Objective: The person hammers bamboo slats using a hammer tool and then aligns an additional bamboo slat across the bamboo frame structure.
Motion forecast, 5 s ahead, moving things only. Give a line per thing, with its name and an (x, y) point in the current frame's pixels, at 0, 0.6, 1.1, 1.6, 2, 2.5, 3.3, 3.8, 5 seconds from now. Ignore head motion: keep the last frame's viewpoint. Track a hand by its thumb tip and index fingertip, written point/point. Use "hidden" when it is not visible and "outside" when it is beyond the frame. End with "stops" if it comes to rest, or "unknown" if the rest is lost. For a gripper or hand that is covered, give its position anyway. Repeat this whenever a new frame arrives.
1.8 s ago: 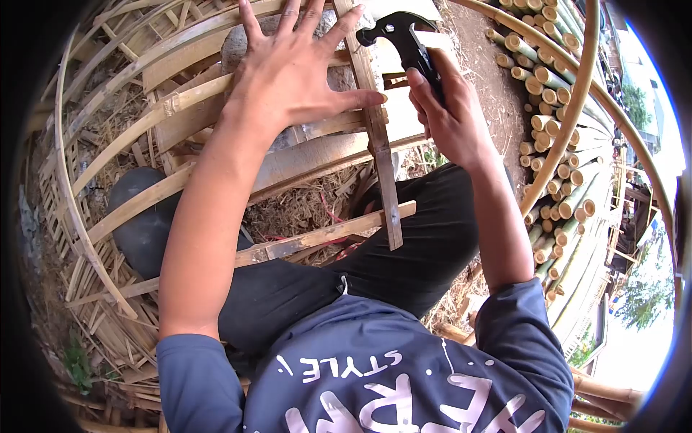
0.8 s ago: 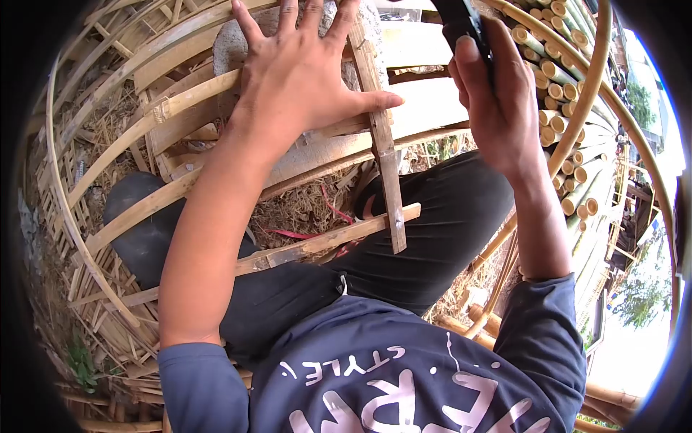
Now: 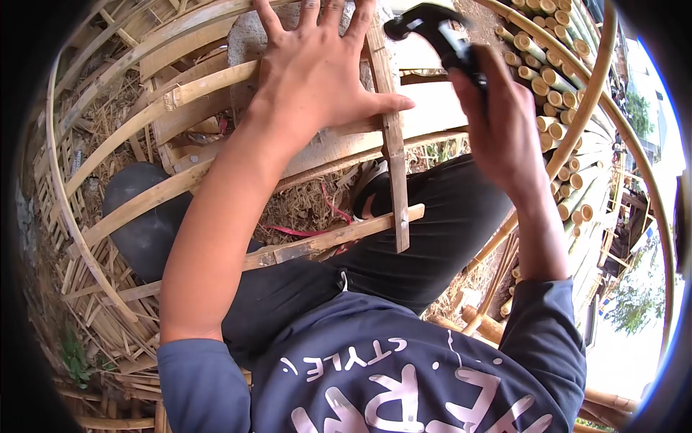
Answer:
black multi-tool claw hammer: (449, 45) (451, 77) (412, 82) (486, 70) (440, 77) (452, 69) (437, 64) (496, 83) (456, 71)
left hand: (407, 100)/outside (398, 91)/outside (381, 84)/outside (388, 84)/outside (406, 90)/outside (399, 90)/outside (414, 108)/outside (406, 104)/outside (408, 102)/outside
right hand: (455, 75)/(466, 63) (445, 109)/(459, 76) (441, 96)/(432, 66) (464, 90)/(483, 60) (436, 102)/(449, 87) (446, 97)/(460, 69) (448, 92)/(462, 75) (460, 105)/(472, 90) (448, 97)/(463, 87)

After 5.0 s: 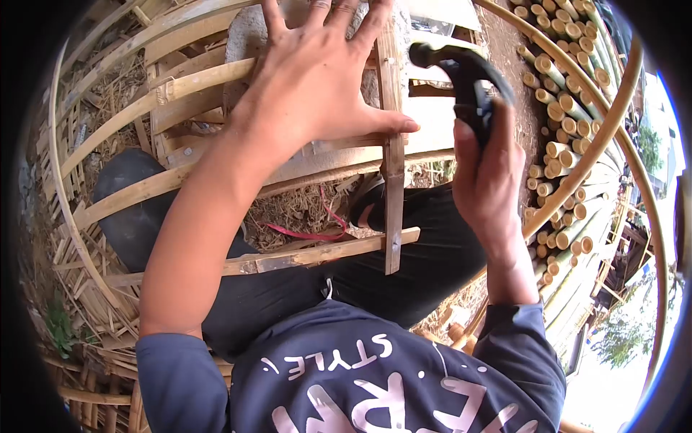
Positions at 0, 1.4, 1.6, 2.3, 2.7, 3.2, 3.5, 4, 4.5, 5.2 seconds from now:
black multi-tool claw hammer: (470, 89) (565, 134) (459, 79) (482, 109) (487, 114) (489, 117) (493, 124) (500, 125) stops
right hand: (457, 118)/(476, 109) (530, 138)/(516, 119) (457, 107)/(468, 101) (485, 108)/(460, 89) (518, 109)/(456, 84) (510, 108)/(466, 102) (513, 115)/(469, 113) (521, 116)/(482, 119) (523, 120)/(487, 127) (521, 118)/(481, 127)

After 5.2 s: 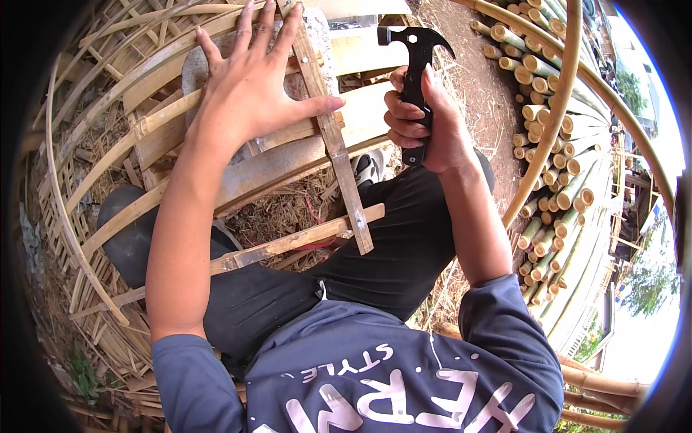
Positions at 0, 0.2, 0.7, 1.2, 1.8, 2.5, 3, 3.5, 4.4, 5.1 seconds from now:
black multi-tool claw hammer: (416, 82) (413, 81) (416, 74) (392, 70) (383, 75) (373, 73) (373, 71) (394, 67) (425, 80) (456, 102)
curved bamboo slat frame: (190, 114) (190, 114) (190, 114) (190, 114) (190, 114) (190, 114) (167, 115) (155, 68) hidden hidden
left hand: (332, 110)/(308, 5) (331, 107)/(305, 4) (331, 103)/(297, 3) (344, 88)/(294, 3) (293, 104)/(248, 35) (223, 274)/(181, 225) (192, 194)/(166, 180) (131, 153)/(118, 154) unknown
right hand: (432, 66)/(399, 89) (419, 61)/(402, 88) (394, 66)/(400, 74) (376, 78)/(385, 84) (377, 81)/(390, 92) (360, 80)/(376, 90) (362, 80)/(379, 90) (383, 75)/(397, 90) (415, 89)/(423, 99) (445, 109)/(449, 116)

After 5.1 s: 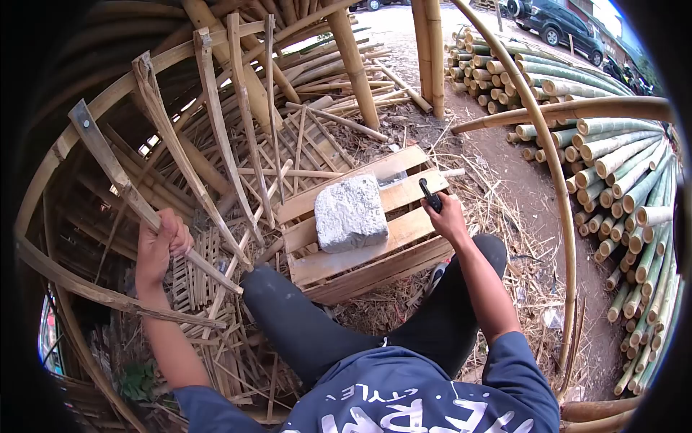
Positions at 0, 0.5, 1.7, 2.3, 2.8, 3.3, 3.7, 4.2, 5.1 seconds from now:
black multi-tool claw hammer: (430, 197) (416, 195) (454, 209) (471, 163) (442, 159) (420, 173) (370, 202) (349, 221) (350, 221)
curved bamboo slat frame: (184, 168) (186, 132) (294, 246) (315, 226) (325, 226) (327, 229) stops
left hand: (163, 215)/(165, 241) (171, 175)/(170, 199) (202, 246)/(212, 269) (248, 204)/(249, 223) (279, 210)/(279, 227) (284, 214)/(284, 228) (284, 215)/(287, 227) (292, 218)/(292, 227) (291, 219)/(292, 228)
right hand: (423, 202)/(433, 206) (409, 200)/(423, 205) (441, 201)/(445, 216) (457, 158)/(461, 173) (431, 156)/(437, 169) (408, 175)/(416, 189) (371, 211)/(377, 206) (356, 228)/(360, 218) (357, 226)/(360, 216)

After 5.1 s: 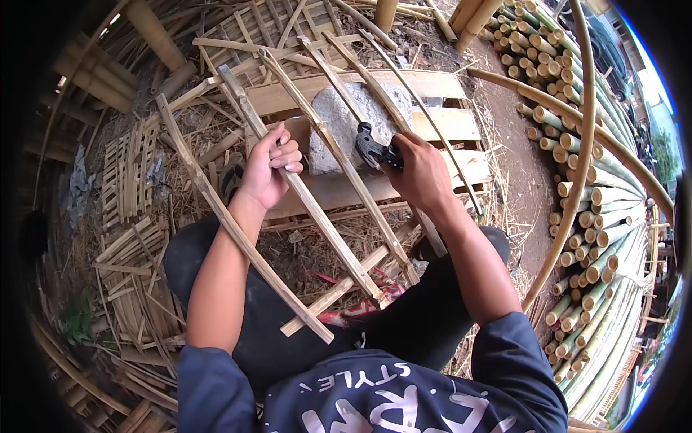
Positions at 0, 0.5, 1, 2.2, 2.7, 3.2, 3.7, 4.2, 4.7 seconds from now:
black multi-tool claw hammer: (378, 152) (378, 151) (378, 150) (375, 148) (380, 145) (391, 139) stops
curved bamboo slat frame: (337, 157) (337, 153) (338, 153) (330, 154) (337, 148) (337, 126) (346, 125) stops
long thin bamboo strip: hidden hidden hidden hidden hidden (205, 255) (208, 264) (196, 276) (204, 266)
left hand: (281, 123)/(280, 140) (281, 124)/(280, 142) (281, 126)/(294, 142) (181, 204)/(159, 182) (182, 254)/(187, 249) (223, 273)/(209, 268) (218, 281)/(213, 277) (204, 289)/(205, 282) (214, 286)/(203, 279)
right hand: (387, 162)/(397, 150) (387, 162)/(396, 152) (387, 163)/(398, 155) (374, 160)/(390, 152) (380, 157)/(386, 143) (381, 149)/(396, 140) stops

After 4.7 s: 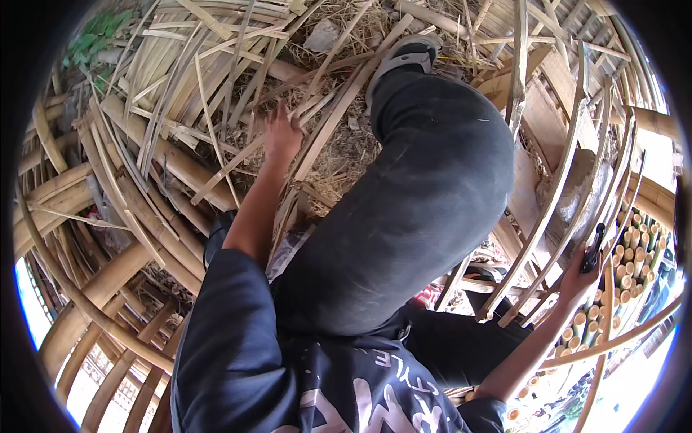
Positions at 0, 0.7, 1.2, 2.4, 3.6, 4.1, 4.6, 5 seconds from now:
curved bamboo slat frame: (586, 193) (578, 197) (570, 205) (577, 198) (565, 231) stops
flat bamboo slat: (254, 146) (250, 162) (215, 162) (639, 263) (606, 202) (601, 208) stops
left hand: (291, 118)/(286, 99) (264, 146)/(266, 138) (235, 146)/(233, 146) (638, 218)/(654, 199) (606, 211)/(613, 197) (602, 215)/(608, 204) stops

